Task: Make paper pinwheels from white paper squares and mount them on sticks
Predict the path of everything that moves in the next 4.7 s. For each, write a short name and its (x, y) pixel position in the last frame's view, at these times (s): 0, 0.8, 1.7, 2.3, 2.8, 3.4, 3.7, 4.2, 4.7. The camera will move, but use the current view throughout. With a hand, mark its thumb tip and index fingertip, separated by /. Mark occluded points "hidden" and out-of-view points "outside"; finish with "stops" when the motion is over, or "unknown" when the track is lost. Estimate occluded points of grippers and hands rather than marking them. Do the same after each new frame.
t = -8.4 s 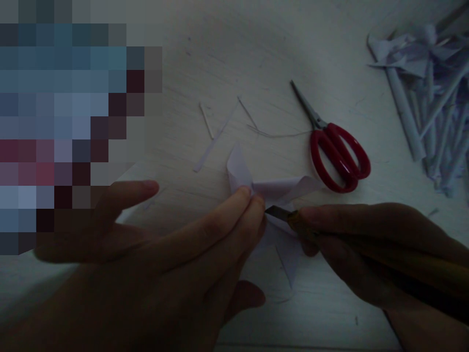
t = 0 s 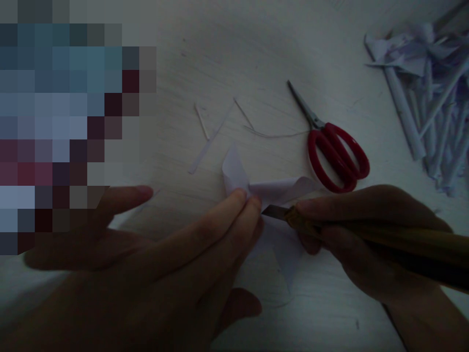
yellow utility knife: (381, 242) (384, 241) (395, 236) hidden hidden hidden hidden hidden hidden
left hand: (224, 296)/(251, 243) (225, 282)/(257, 239) (224, 293)/(254, 236) (223, 281)/(255, 245) (237, 285)/(263, 240) (244, 290)/(272, 239) (242, 291)/(278, 246) (243, 291)/(276, 242) (244, 300)/(280, 245)
right hand: (307, 238)/(302, 212) (306, 229)/(307, 211) (314, 218)/(309, 204) (309, 223)/(312, 210) (319, 217)/(305, 207) (317, 220)/(304, 210) (321, 219)/(305, 210) (317, 224)/(306, 212) (321, 224)/(308, 214)

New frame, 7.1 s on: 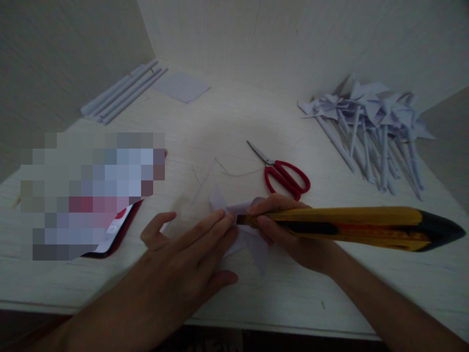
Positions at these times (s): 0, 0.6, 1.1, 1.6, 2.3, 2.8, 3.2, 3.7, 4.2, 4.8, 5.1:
yellow utility knife: (355, 225) (356, 228) (356, 228) (357, 237) (349, 228) (431, 176) (343, 197) (337, 200) (343, 215) stops
left hand: (226, 275)/(242, 239) (226, 274)/(241, 240) (228, 274)/(242, 238) (225, 274)/(244, 239) (229, 271)/(241, 238) (232, 274)/(240, 243) (229, 278)/(236, 250) (229, 278)/(233, 250) (225, 258)/(235, 232) (223, 271)/(235, 240) (227, 280)/(232, 252)
right hand: (257, 221)/(251, 217) (257, 222)/(250, 219) (257, 223)/(250, 219) (256, 225)/(252, 225) (258, 225)/(251, 219) (359, 195)/(346, 204) (339, 211)/(358, 215) (330, 208)/(356, 214) outside/(17, 202) outside (259, 209)/(244, 205)

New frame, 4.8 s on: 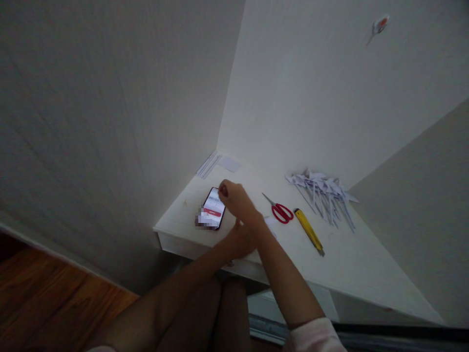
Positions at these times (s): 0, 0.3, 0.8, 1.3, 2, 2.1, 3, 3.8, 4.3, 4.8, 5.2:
white paper pinwheel: (270, 224) (270, 224) (270, 224) (270, 224) (259, 227) (261, 228) (265, 224) stops
left hand: (262, 239)/(264, 232) (265, 241)/(264, 235) (265, 239)/(266, 233) (266, 240)/(267, 232) (256, 223)/(255, 216) (258, 224)/(254, 212) (264, 224)/(259, 224) stops
right hand: (222, 192)/(219, 192) (275, 213)/(270, 214) (267, 224)/(263, 227) (267, 225)/(263, 227) (266, 226)/(262, 229) (266, 228)/(262, 231) (268, 231)/(267, 235) stops

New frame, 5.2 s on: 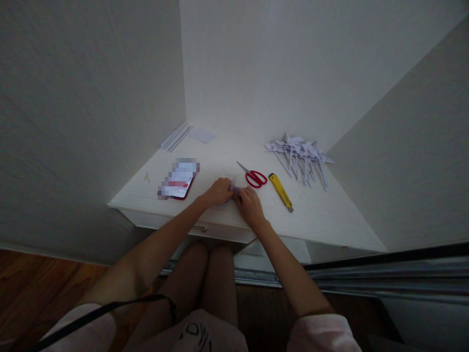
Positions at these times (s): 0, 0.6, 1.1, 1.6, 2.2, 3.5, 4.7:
white paper pinwheel: (234, 190) (241, 171) (246, 152) (251, 156) (250, 159) (248, 162) (241, 173)
left hand: (233, 191)/(230, 192) (238, 172)/(236, 172) (246, 154)/(245, 155) (245, 156)/(247, 153) (243, 161)/(248, 157) (244, 161)/(246, 160) (237, 171)/(238, 174)
right hand: (235, 195)/(236, 199) (243, 178)/(242, 183) (248, 157)/(248, 161) (247, 159)/(243, 166) (246, 163)/(243, 171) (251, 165)/(246, 167) (249, 177)/(239, 173)

